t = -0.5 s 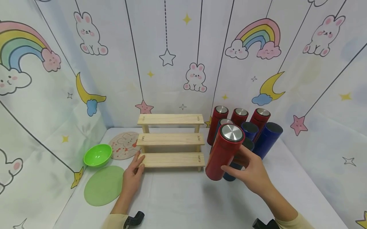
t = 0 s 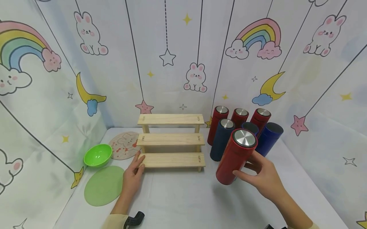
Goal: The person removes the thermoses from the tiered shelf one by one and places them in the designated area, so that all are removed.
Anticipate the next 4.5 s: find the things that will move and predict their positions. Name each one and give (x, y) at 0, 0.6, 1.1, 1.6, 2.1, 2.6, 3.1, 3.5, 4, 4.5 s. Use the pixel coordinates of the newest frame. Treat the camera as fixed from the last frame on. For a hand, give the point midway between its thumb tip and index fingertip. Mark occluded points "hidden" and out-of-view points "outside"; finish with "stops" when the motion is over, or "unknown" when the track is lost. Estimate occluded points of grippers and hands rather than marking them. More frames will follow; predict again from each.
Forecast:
red thermos with silver lid: (236, 157) (251, 159) (264, 158) (272, 153) (268, 158) (265, 160) stops
right hand: (237, 159) (253, 162) (266, 160) (275, 154) (271, 158) (268, 161) (266, 161) (267, 162) (267, 162) (284, 152)

